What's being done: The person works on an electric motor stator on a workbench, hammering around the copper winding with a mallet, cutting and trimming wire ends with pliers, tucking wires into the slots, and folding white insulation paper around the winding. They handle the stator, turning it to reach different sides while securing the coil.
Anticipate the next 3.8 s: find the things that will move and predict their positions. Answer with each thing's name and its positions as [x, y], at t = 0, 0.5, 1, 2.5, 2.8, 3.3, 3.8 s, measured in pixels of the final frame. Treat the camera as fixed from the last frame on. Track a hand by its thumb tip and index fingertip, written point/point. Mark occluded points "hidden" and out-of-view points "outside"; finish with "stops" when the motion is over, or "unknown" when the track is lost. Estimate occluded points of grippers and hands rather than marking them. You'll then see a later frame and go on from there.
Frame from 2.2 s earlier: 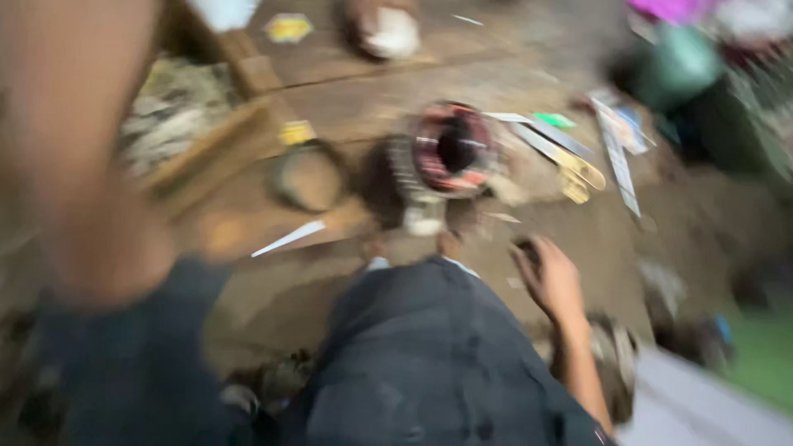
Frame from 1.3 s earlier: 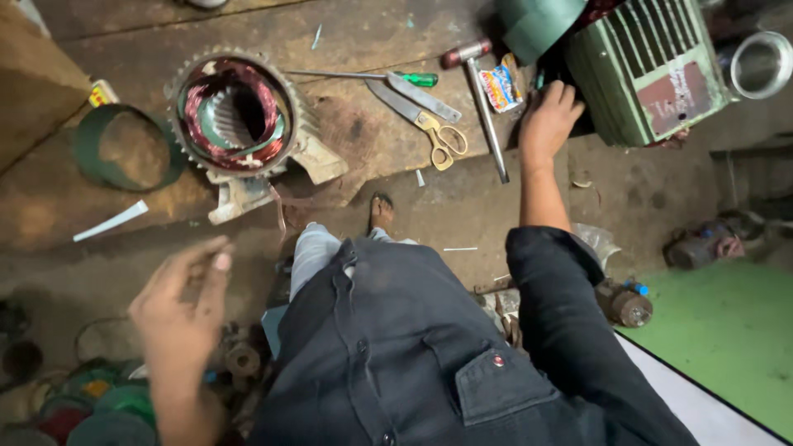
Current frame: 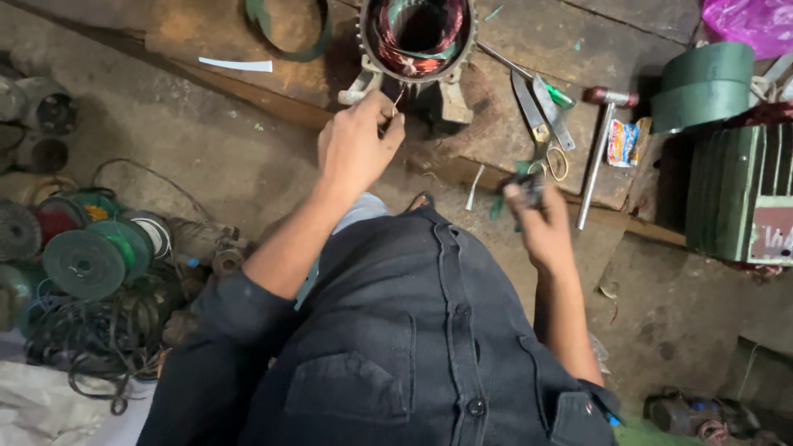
green-handled needle-nose pliers: [520, 188] [412, 118] [402, 119] [335, 33] outside outside [333, 12]
red-handled pliers: hidden hidden hidden outside outside outside [325, 65]
left hand: [404, 117]/[391, 113] [397, 123]/[390, 114] [392, 124]/[387, 118] [339, 28]/[382, 15] outside outside [338, 47]/[362, 25]
right hand: [515, 193]/[518, 177] [424, 159]/[434, 137] [407, 151]/[430, 146] [352, 105]/[366, 98] [395, 152]/[404, 135] [407, 214]/[420, 203] [345, 127]/[398, 69]

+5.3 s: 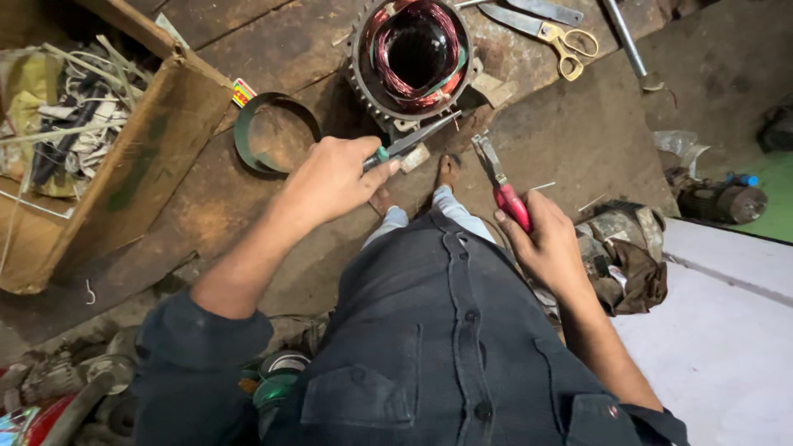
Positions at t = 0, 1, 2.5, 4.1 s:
green-handled needle-nose pliers: [403, 142] [415, 141] [415, 140] [333, 65]
red-handled pliers: [502, 186] [496, 157] [498, 192] [512, 86]
left hand: [395, 164]/[374, 164] [400, 164]/[376, 160] [397, 163]/[376, 158] [351, 58]/[367, 57]
right hand: [499, 216]/[522, 217] [501, 194]/[513, 155] [500, 194]/[488, 197] [500, 99]/[516, 68]

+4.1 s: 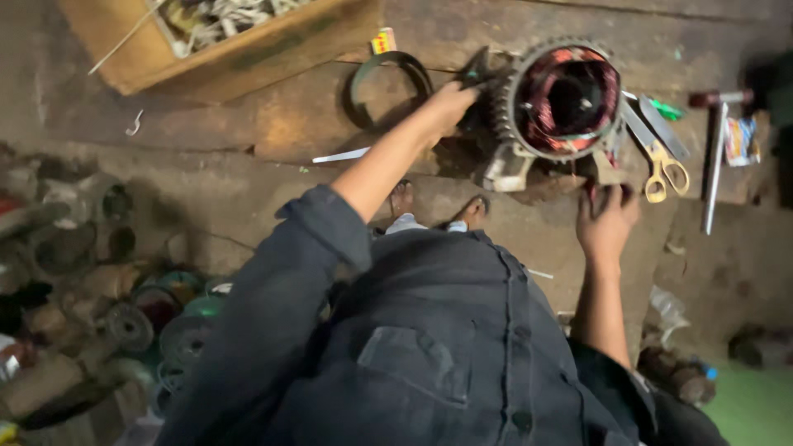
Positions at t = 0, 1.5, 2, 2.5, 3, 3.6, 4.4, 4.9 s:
green-handled needle-nose pliers: [472, 74] [453, 98] stops
thin white insulation sleeve: hidden hidden [561, 281] [582, 230] [570, 213] [570, 212] [572, 214] [568, 194]
left hand: [492, 78]/[502, 85] [235, 94]/[214, 68] [541, 272]/[544, 256] [560, 176]/[564, 163] [560, 172]/[563, 160] [560, 175]/[565, 160] [562, 175]/[563, 161] [554, 166]/[565, 158]
right hand: [582, 187]/[611, 170] [649, 280]/[651, 269] [548, 274]/[551, 258] [568, 231]/[582, 218] [559, 217]/[571, 205] [562, 218]/[575, 206] [564, 222]/[577, 210] [564, 204]/[574, 194]

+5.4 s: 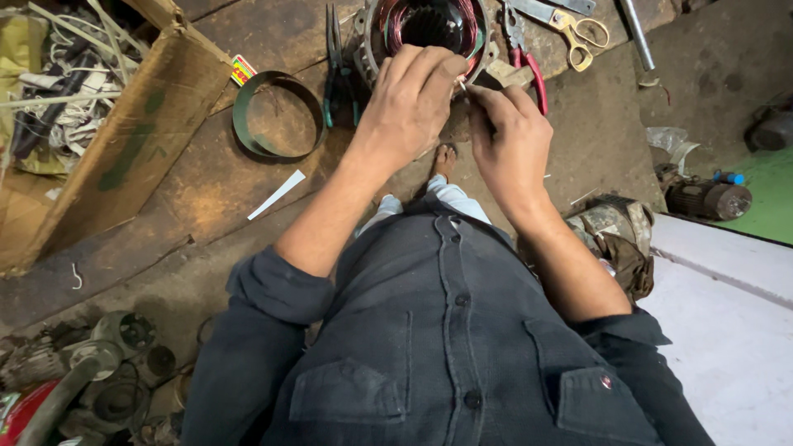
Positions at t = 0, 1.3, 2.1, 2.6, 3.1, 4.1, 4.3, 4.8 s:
gold-handled scissors: [565, 24] [572, 21] [472, 122] [576, 46] [560, 4] stops
thin white insulation sleeve: [467, 89] [473, 92] [465, 94] [470, 91] [470, 91] [425, 83] [425, 86] [433, 86]
left hand: [447, 89]/[462, 64] [467, 111]/[461, 103] [449, 127]/[441, 120] [319, 209]/[311, 218] outside [411, 95]/[406, 80] [421, 93]/[408, 84] [421, 86]/[404, 78]
right hand: [473, 106]/[471, 88] [585, 75]/[580, 80] [504, 162]/[489, 136] [569, 76]/[588, 64] [574, 31]/[578, 18] [448, 93]/[447, 76] [452, 95]/[440, 82] [467, 106]/[442, 86]

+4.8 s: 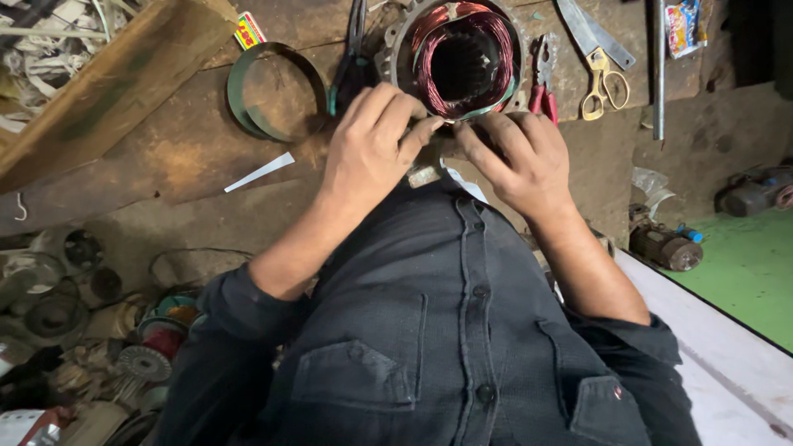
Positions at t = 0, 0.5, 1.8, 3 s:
thin white insulation sleeve: [449, 123] [447, 122] [447, 126] [468, 114]
left hand: [436, 122]/[422, 110] [438, 116]/[444, 97] [424, 112]/[441, 103] [429, 92]/[428, 93]
right hand: [477, 148]/[458, 125] [467, 148]/[454, 120] [451, 143]/[463, 127] [472, 123]/[475, 99]

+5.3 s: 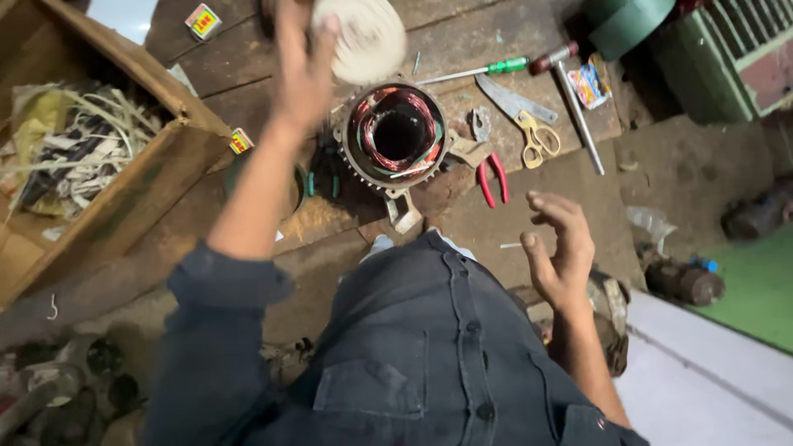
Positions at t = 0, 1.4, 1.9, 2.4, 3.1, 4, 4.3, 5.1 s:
gold-handled scissors: [525, 121] [525, 121] [525, 121] [525, 121] [536, 137] [567, 136] [567, 120] [565, 125]
roll of white cloth tape: [361, 37] hidden hidden [636, 134] [560, 86] hidden hidden hidden

